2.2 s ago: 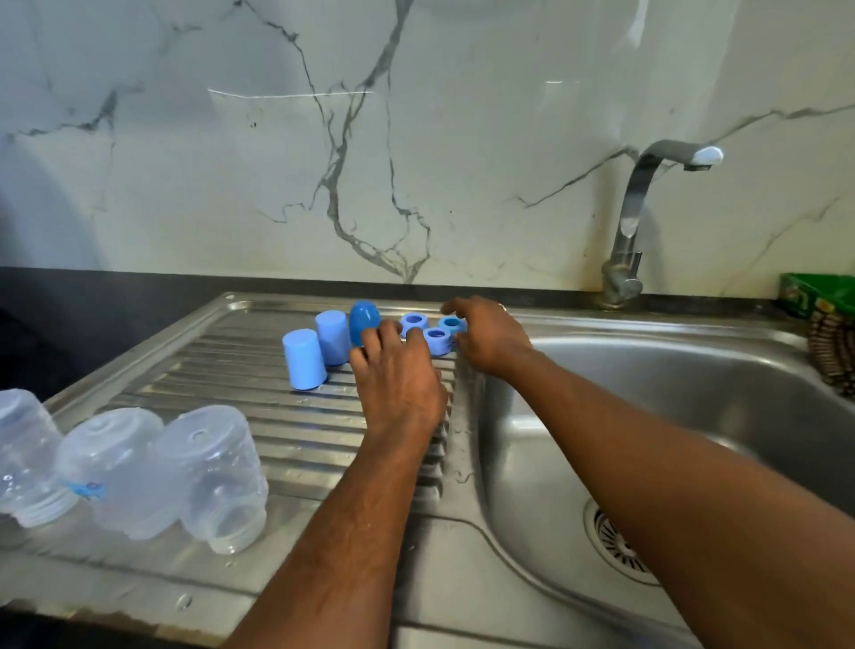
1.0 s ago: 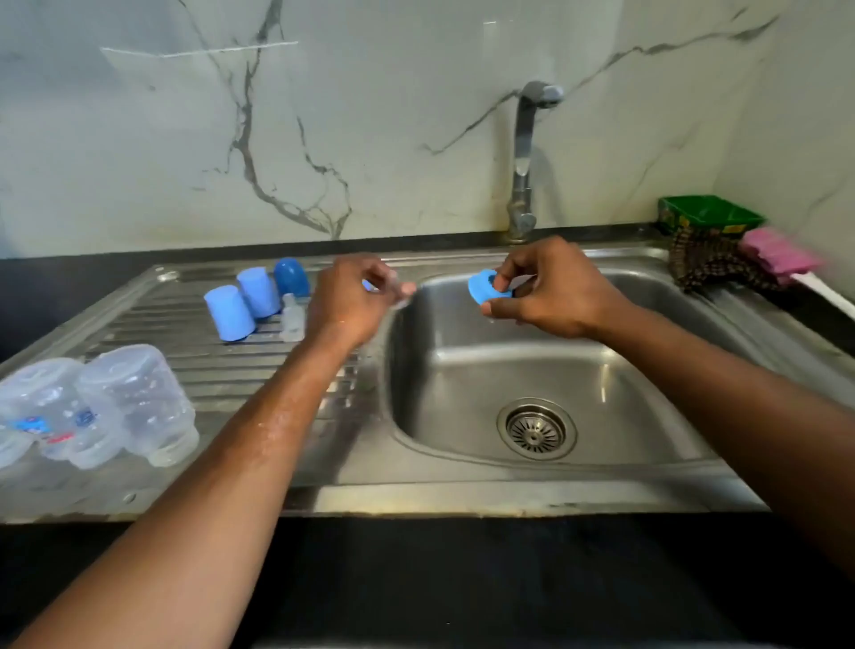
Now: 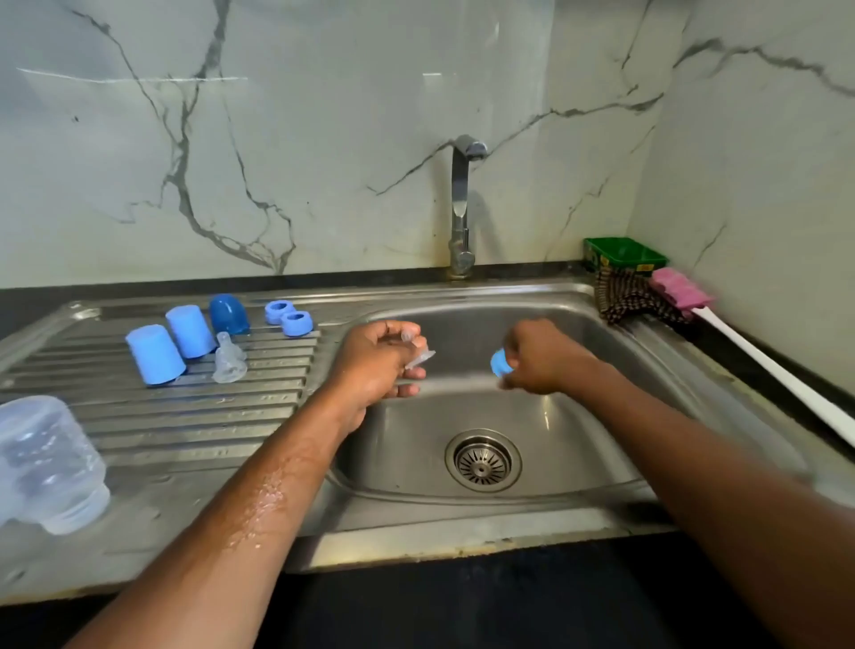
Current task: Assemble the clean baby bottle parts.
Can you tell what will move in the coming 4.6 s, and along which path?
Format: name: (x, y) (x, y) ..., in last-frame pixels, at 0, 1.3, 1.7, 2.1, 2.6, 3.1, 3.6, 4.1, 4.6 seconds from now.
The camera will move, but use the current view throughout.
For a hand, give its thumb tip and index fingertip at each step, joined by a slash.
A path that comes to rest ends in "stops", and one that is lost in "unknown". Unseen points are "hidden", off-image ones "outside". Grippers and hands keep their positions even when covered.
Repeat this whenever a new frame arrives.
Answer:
sky-blue collar ring: (502, 363) (462, 344) (468, 336) (463, 340) (447, 306) (469, 324) (464, 323) (465, 336) (458, 337)
clear silicone nipple: (418, 356) (453, 322) (467, 317) (475, 311) (459, 322) (473, 330) (463, 331) (468, 340) (461, 341)
left hand: (422, 340)/(425, 330) (445, 294)/(457, 318) (483, 344)/(471, 309) (470, 353)/(466, 321) (432, 288)/(449, 306) (451, 304)/(467, 310) (457, 345)/(470, 324) (448, 336)/(456, 336) (432, 336)/(435, 341)
right hand: (500, 379)/(512, 372) (458, 324)/(457, 332) (472, 324)/(470, 330) (476, 319)/(470, 319) (460, 314)/(470, 318) (466, 325)/(481, 333) (470, 339)/(482, 319) (449, 365)/(452, 318) (441, 362)/(454, 331)

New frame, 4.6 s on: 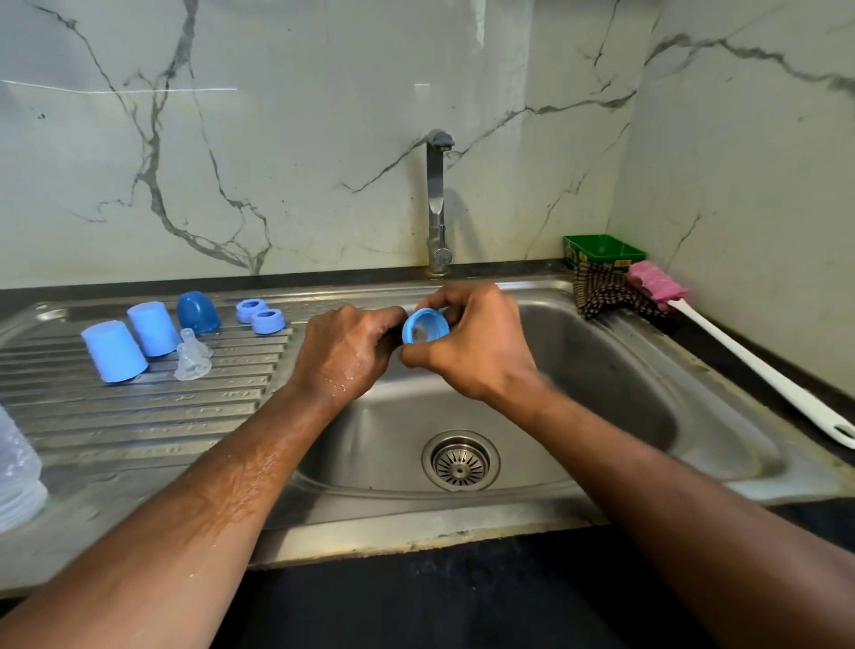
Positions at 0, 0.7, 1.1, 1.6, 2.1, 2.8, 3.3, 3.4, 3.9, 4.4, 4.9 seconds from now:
sky-blue collar ring: (425, 329) (419, 321) (422, 320) (375, 346) (259, 334) (242, 344) (231, 351) stops
periwinkle collar ring: (269, 321) (269, 321) (269, 321) hidden hidden hidden (372, 309) (420, 305) (489, 309) (472, 364) (459, 339)
clear silicone nipple: (422, 329) (420, 323) (421, 323) (347, 329) (230, 321) (227, 326) stops
clear silicone nipple: (192, 357) (192, 357) (192, 357) (192, 357) (214, 339) (248, 310) (313, 324) (352, 318) (398, 398) (420, 353) (444, 385)
left hand: (396, 327)/(401, 334) (408, 321)/(416, 323) (410, 318)/(413, 319) (346, 307)/(338, 326) (209, 344)/(167, 335) (212, 303)/(222, 267) (298, 306)/(309, 298) (335, 296)/(335, 297) (414, 394)/(405, 392) (419, 337)/(418, 336) (458, 370)/(462, 338)
right hand: (404, 353)/(419, 321) (401, 354)/(408, 307) (398, 349)/(412, 305) (346, 373)/(361, 344) (234, 350)/(254, 326) (236, 322)/(259, 302) (356, 324)/(351, 303) (408, 305)/(401, 293) (479, 297)/(473, 301) (464, 392)/(465, 345) (451, 371)/(461, 319)

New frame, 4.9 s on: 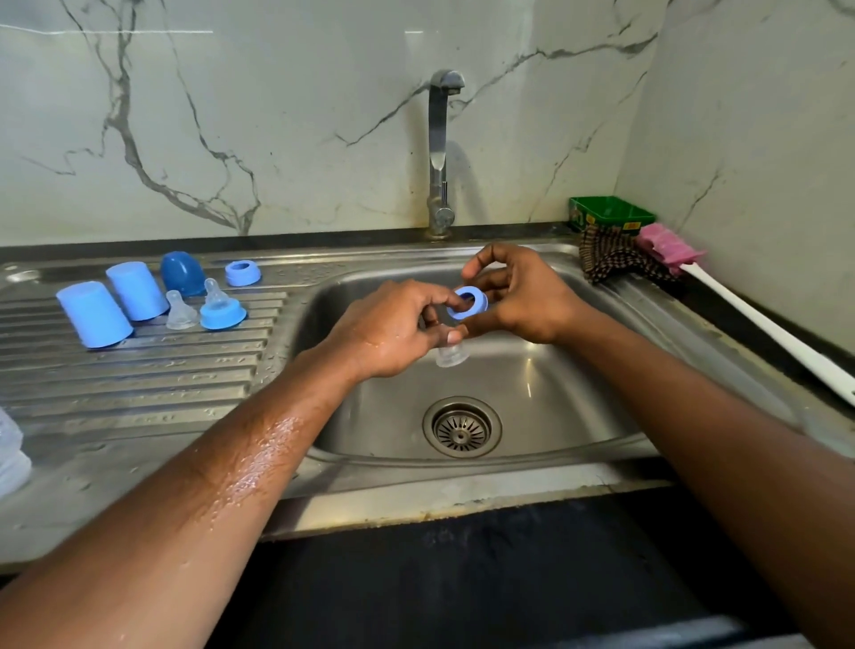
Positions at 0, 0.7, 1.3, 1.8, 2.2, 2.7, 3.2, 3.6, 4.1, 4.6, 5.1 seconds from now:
periwinkle collar ring: (466, 302) (429, 256) (440, 273) (443, 262) (441, 268) (436, 272) (436, 273) (439, 275) (418, 311) (252, 273) (248, 292)
clear silicone nipple: (449, 351) (449, 286) (445, 273) (443, 272) (442, 271) (432, 276) (431, 278) (432, 280) (406, 299) (260, 254) (242, 274)
left hand: (466, 334)/(469, 301) (439, 274)/(435, 271) (427, 260)/(453, 273) (418, 270)/(442, 276) (426, 287)/(433, 287) (426, 283)/(430, 281) (416, 277)/(434, 273) (427, 279)/(435, 279) (410, 291)/(406, 290) (157, 301)/(157, 264) (171, 301)/(176, 278)
right hand: (458, 335)/(468, 281) (447, 301)/(448, 282) (447, 274)/(452, 260) (433, 283)/(440, 269) (425, 287)/(459, 276) (425, 285)/(464, 257) (417, 296)/(425, 239) (414, 297)/(423, 253) (403, 337)/(395, 288) (245, 295)/(258, 259) (258, 253)/(261, 259)

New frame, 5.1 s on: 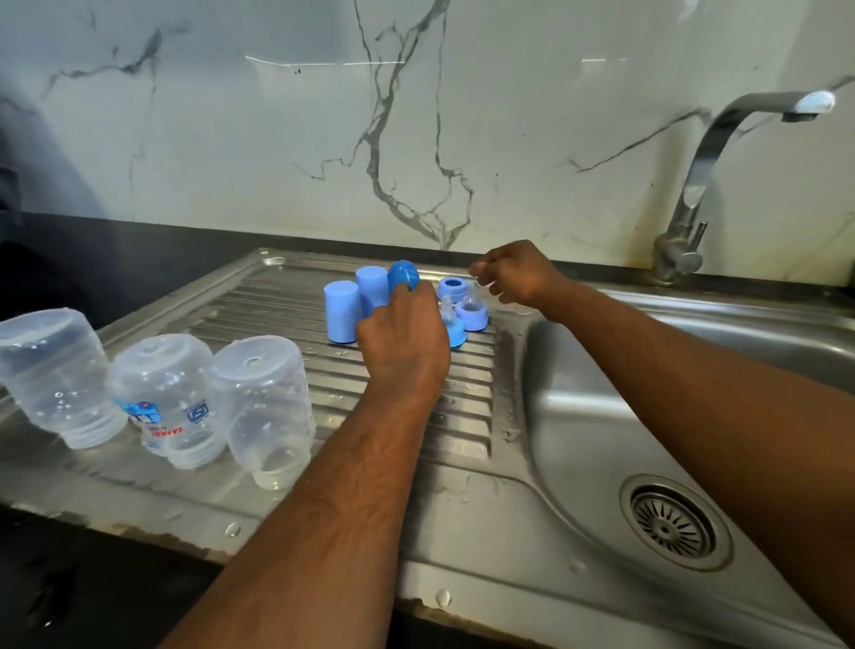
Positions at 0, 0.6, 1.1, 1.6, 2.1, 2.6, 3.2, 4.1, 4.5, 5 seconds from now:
periwinkle collar ring: (452, 289) (476, 271) (501, 253) (762, 424) (780, 389) (735, 400) (704, 318) (716, 331) (749, 353) (739, 342)
clear silicone nipple: hidden hidden hidden (701, 352) (656, 407) (685, 417) (688, 380) (747, 340) (744, 352) (736, 351)
left hand: (417, 314)/(420, 291) (424, 294)/(419, 261) (452, 281)/(449, 260) (722, 330)/(721, 339) (684, 402)/(676, 395) (724, 417)/(757, 369) (714, 351)/(709, 334) (725, 308)/(714, 325) (741, 324)/(749, 343) (706, 309)/(731, 346)
right hand: (484, 275)/(480, 280) (449, 293)/(467, 282) (498, 263)/(512, 267) (758, 434)/(778, 434) (774, 390)/(803, 403) (733, 409)/(755, 386) (742, 383)/(760, 339) (760, 350)/(768, 325) (748, 355)/(778, 344) (720, 367)/(732, 336)

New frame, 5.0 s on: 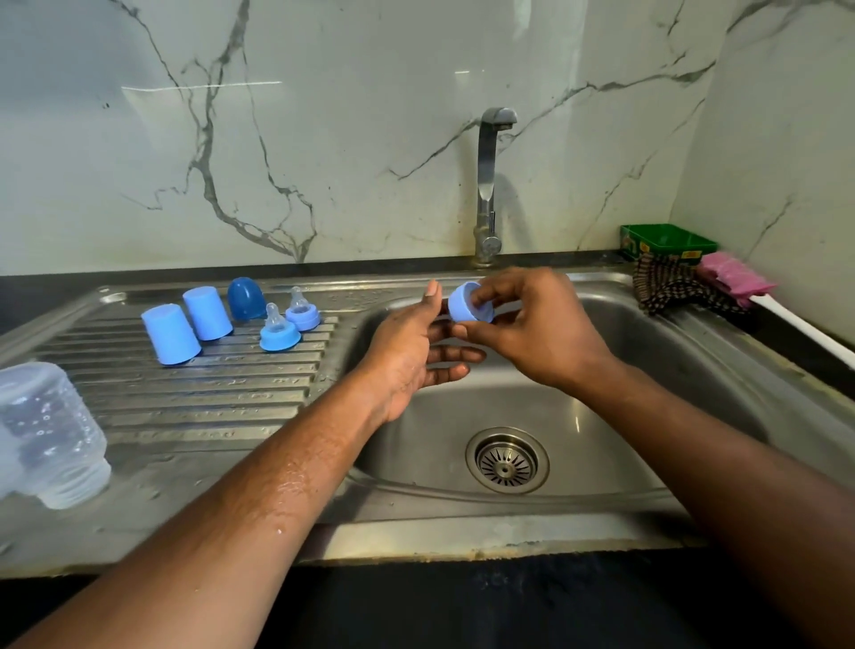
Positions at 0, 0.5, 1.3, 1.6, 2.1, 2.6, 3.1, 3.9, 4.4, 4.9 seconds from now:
periwinkle collar ring: (469, 304) (474, 310) (483, 294) (484, 294) (476, 296) (475, 359) (353, 293) (326, 300) stops
clear silicone nipple: (475, 311) (472, 312) (476, 297) (478, 297) (469, 297) (467, 343) (353, 276) (322, 282) stops
left hand: (442, 282)/(474, 307) (458, 314)/(467, 316) (460, 302)/(468, 288) (465, 302)/(473, 296) (454, 304)/(460, 298) (456, 338)/(455, 316) (311, 316)/(279, 287) (306, 338)/(253, 290) (276, 362)/(299, 326) outside
right hand: (458, 325)/(468, 300) (454, 334)/(468, 297) (459, 314)/(477, 274) (459, 314)/(479, 279) (454, 314)/(470, 276) (458, 384)/(460, 351) (345, 307)/(355, 276) (355, 310)/(347, 291) (301, 388)/(275, 356) outside/(80, 331)

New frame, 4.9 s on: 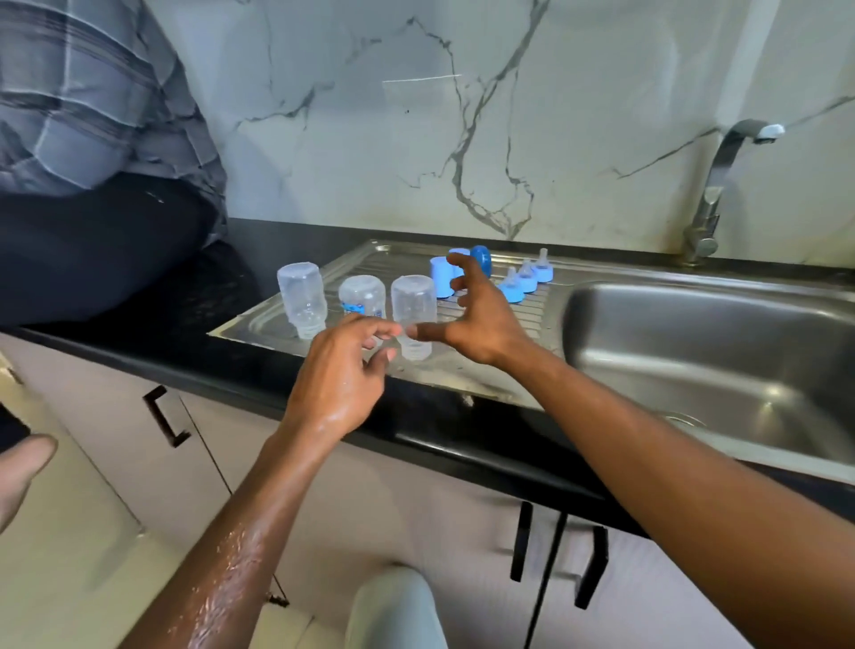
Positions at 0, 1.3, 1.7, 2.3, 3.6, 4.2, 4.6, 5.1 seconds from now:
periwinkle collar ring: (526, 281) (526, 281) (531, 277) (568, 258) (655, 293) (668, 295) (683, 287) (681, 281)
clear silicone nipple: (526, 268) (526, 268) (529, 266) hidden (633, 292) (646, 291) (657, 278) (656, 273)
plain clear baby bottle: (414, 314) (631, 315) (627, 303) (658, 293) (714, 297) (723, 304) stops
left hand: (388, 349)/(401, 329) (536, 283)/(502, 259) (547, 283)/(527, 252) (570, 246)/(557, 236) (649, 282)/(658, 280) (673, 278)/(682, 276) (685, 287)/(695, 254) (686, 276)/(683, 272)
right hand: (408, 332)/(445, 260) (610, 323)/(638, 295) (617, 324)/(638, 283) (648, 299)/(674, 283) (731, 264)/(722, 285) (717, 287)/(731, 293) (743, 267)/(702, 302) (742, 264)/(712, 294)

